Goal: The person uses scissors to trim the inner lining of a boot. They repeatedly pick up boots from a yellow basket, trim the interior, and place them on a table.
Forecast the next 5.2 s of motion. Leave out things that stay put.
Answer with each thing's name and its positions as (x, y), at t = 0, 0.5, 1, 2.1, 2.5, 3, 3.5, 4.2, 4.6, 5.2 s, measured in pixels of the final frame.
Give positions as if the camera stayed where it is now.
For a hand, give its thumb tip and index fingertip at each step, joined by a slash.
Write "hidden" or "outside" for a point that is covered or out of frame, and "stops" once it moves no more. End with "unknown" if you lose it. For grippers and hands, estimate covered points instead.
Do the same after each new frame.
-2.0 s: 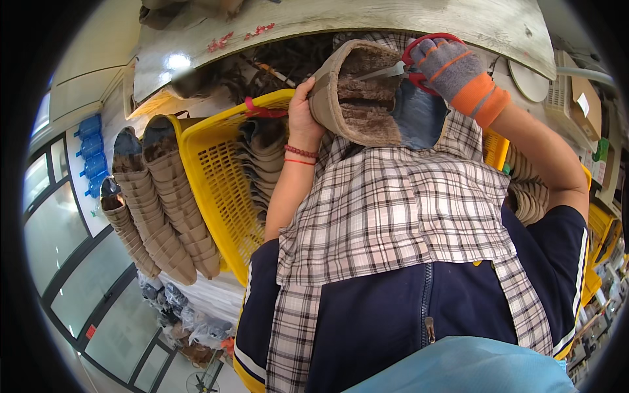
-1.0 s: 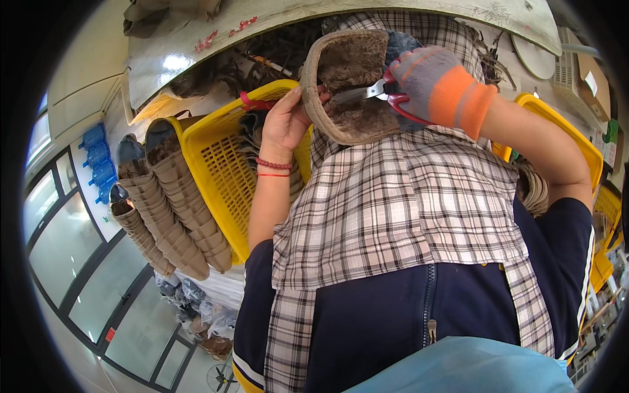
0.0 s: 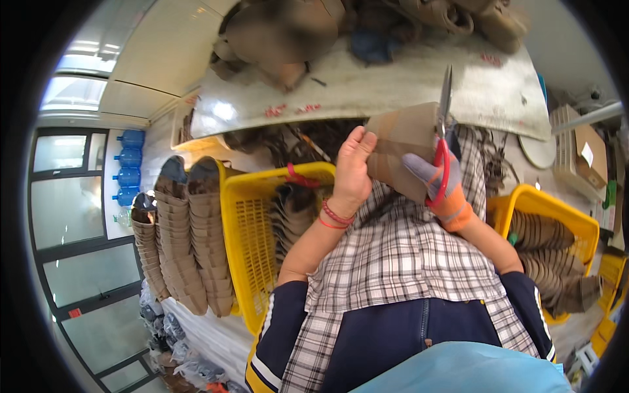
red-handled scissors: (441, 138) (501, 132) (484, 77) (392, 166) (417, 139) (413, 135) (408, 133) (502, 153) (506, 57) (502, 100)
tan fur-lined boot upper: (405, 149) (464, 135) (468, 83) (481, 98) (486, 105) (486, 105) (486, 105) (486, 105) (461, 78) (456, 82)
tan fur-lined boot upper: (287, 73) (271, 64) (324, 111) (379, 166) (386, 164) (390, 160) (390, 158) (482, 150) (501, 79) (490, 87)
left hand: (374, 131)/(384, 130) (311, 32)/(301, 29) (263, 133)/(273, 121) (330, 169)/(341, 160) (329, 157)/(344, 150) (334, 147)/(349, 142) (336, 148)/(350, 142) (423, 134)/(434, 131) (436, 69)/(442, 65) (410, 66)/(406, 64)
right hand: (407, 163)/(412, 135) (470, 143)/(480, 124) (473, 90)/(482, 78) (411, 172)/(411, 158) (434, 151)/(440, 131) (437, 136)/(430, 121) (428, 135)/(426, 121) (465, 167)/(479, 149) (497, 78)/(500, 67) (501, 91)/(498, 80)

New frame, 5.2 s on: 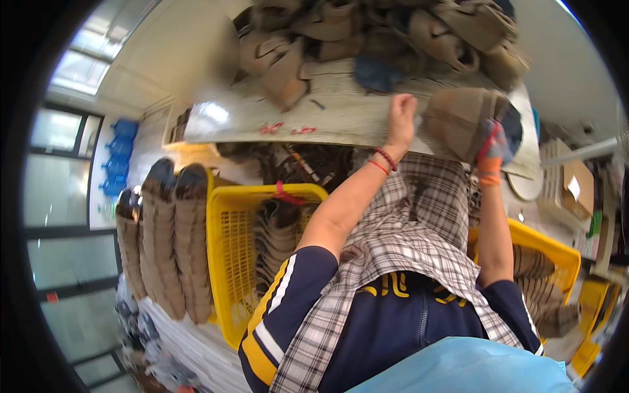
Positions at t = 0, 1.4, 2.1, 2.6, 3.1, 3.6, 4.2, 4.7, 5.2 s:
red-handled scissors: (490, 136) (400, 186) (405, 188) (397, 200) (393, 210) (394, 211) (477, 198) (511, 105) (515, 134)
tan fur-lined boot upper: (482, 125) (479, 145) (479, 145) (479, 145) (479, 145) (479, 145) (479, 145) (480, 123) (473, 121)
tan fur-lined boot upper: (285, 81) (370, 196) (370, 203) (366, 207) (368, 211) (369, 212) (447, 195) (502, 132) (497, 132)
left hand: (410, 101)/(407, 98) (319, 184)/(333, 180) (316, 197)/(330, 193) (321, 215)/(332, 204) (323, 216)/(334, 206) (324, 217)/(336, 206) (403, 189)/(414, 181) (440, 97)/(447, 96) (341, 83)/(330, 71)
right hand: (490, 127)/(488, 118) (414, 188)/(418, 174) (415, 200)/(422, 180) (406, 208)/(410, 193) (405, 214)/(407, 200) (403, 217)/(407, 202) (439, 207)/(449, 186) (493, 117)/(493, 108) (505, 135)/(499, 135)

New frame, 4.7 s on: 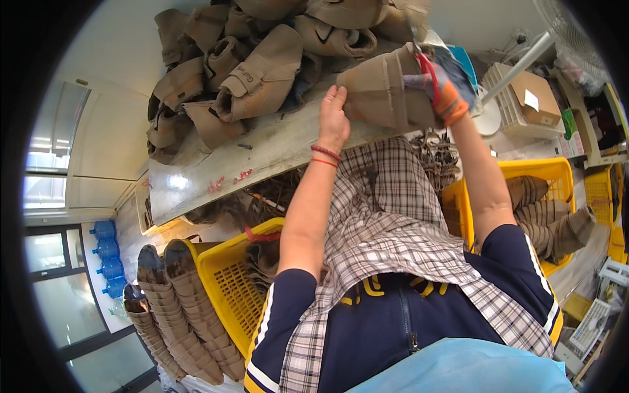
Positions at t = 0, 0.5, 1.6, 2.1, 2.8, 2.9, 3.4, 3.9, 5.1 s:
red-handled scissors: (420, 55) (439, 82) (350, 198) (339, 201) (350, 206) (347, 214) (339, 226) (341, 229) (410, 181)
tan fur-lined boot upper: (364, 91) (358, 95) hidden hidden hidden hidden hidden hidden (351, 100)
tan fur-lined boot upper: (395, 90) (390, 91) hidden hidden hidden hidden hidden hidden (376, 101)
tan fur-lined boot upper: (421, 88) (416, 91) (407, 130) stops
tan fur-lined boot upper: (260, 75) (260, 75) (321, 218) (326, 221) (325, 227) (325, 228) (324, 232) (324, 235) (390, 201)
left hand: (344, 87)/(351, 82) (248, 123)/(231, 119) (279, 234)/(285, 229) (280, 231)/(286, 224) (280, 238)/(291, 230) (280, 237)/(292, 230) (284, 241)/(290, 233) (286, 241)/(290, 235) (342, 185)/(353, 182)
right hand: (406, 78)/(404, 68) (428, 88)/(424, 91) (364, 197)/(361, 183) (356, 196)/(350, 181) (367, 206)/(362, 190) (360, 213)/(356, 199) (359, 216)/(358, 213) (356, 220)/(355, 213) (379, 205)/(387, 179)

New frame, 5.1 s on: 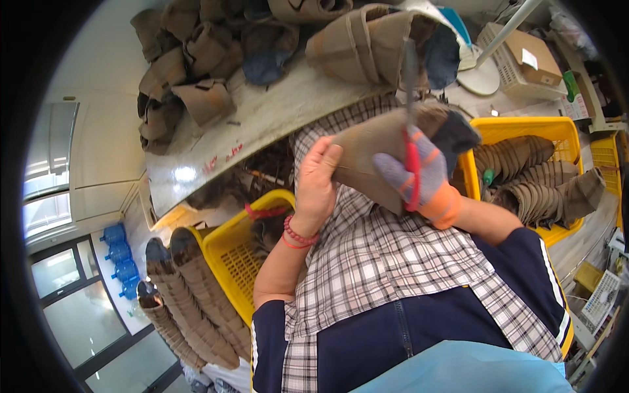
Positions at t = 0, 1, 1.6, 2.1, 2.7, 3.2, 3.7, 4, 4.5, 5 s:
red-handled scissors: (410, 133) (411, 6) (462, 43) (481, 83) (343, 158) (337, 156) (329, 158) (327, 159) (334, 153) (342, 181)
tan fur-lined boot upper: (332, 47) (332, 55) (321, 57) stops
tan fur-lined boot upper: (362, 45) (366, 43) (349, 47) stops
tan fur-lined boot upper: (398, 47) (386, 36) (371, 41) stops
tan fur-lined boot upper: (388, 155) (411, 31) (419, 37) stops
tan fur-lined boot upper: (204, 101) (204, 101) (204, 101) (227, 162) (316, 187) (319, 184) (319, 186) (316, 187) (319, 189) (324, 201)
left hand: (334, 144)/(347, 139) (315, 45)/(332, 43) (198, 115)/(188, 123) (228, 208)/(223, 202) (262, 205)/(251, 184) (287, 202)/(285, 188) (282, 191)/(286, 177) (278, 191)/(286, 176) (282, 196)/(287, 185) (308, 227)/(309, 220)
right hand: (375, 161)/(383, 132) (402, 24)/(385, 20) (465, 29)/(439, 30) (475, 91)/(461, 85) (360, 158)/(353, 143) (355, 151)/(343, 136) (356, 146)/(336, 135) (353, 147)/(332, 138) (356, 151)/(343, 134) (358, 182)/(352, 166)

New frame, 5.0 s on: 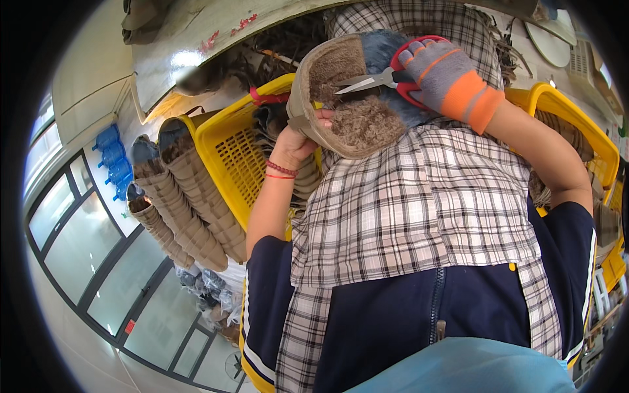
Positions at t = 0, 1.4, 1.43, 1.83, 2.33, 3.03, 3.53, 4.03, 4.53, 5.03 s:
red-handled scissors: (387, 78) (372, 92) (372, 92) (406, 60) (575, 80) (529, 2) (575, 74) (565, 79) (546, 77) (397, 70)
tan fur-lined boot upper: (354, 95) (349, 99) (349, 99) (359, 95) (536, 50) outside hidden hidden hidden hidden
tan fur-lined boot upper: hidden hidden hidden hidden hidden hidden hidden hidden (241, 42) (345, 105)
left hand: (327, 122)/(330, 114) (327, 123)/(328, 115) (327, 123)/(328, 114) (327, 115)/(327, 106) outside outside outside outside (175, 83)/(180, 65) (277, 100)/(297, 97)
right hand: (407, 85)/(404, 64) (408, 88)/(408, 82) (409, 89)/(409, 82) (411, 96)/(419, 68) (531, 75)/(546, 52) outside (574, 72)/(554, 52) (557, 79)/(542, 66) (533, 80)/(519, 69) (414, 78)/(414, 58)

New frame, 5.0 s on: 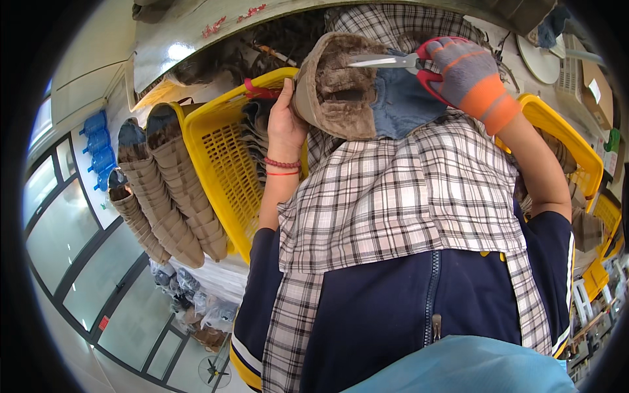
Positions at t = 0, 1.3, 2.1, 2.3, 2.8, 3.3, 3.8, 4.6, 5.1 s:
red-handled scissors: (411, 62) (366, 88) (366, 93) (368, 83) (405, 98) (402, 94) (400, 47) hidden (556, 38)
tan fur-lined boot upper: hidden hidden hidden hidden hidden hidden hidden outside (531, 4)
tan fur-lined boot upper: (359, 88) (350, 93) (349, 93) (348, 94) (353, 93) (353, 93) (360, 65) (554, 16) (551, 20)
left hand: (286, 81)/(306, 81) (296, 105)/(306, 94) (295, 103)/(306, 93) (294, 105)/(304, 95) (296, 104)/(305, 93) (296, 104)/(305, 93) (293, 82)/(304, 61) outside outside
right hand: (426, 70)/(428, 53) (396, 89)/(391, 74) (396, 90)/(394, 79) (398, 92)/(394, 68) (427, 116)/(429, 84) (426, 114)/(428, 78) (383, 75)/(387, 68) unknown

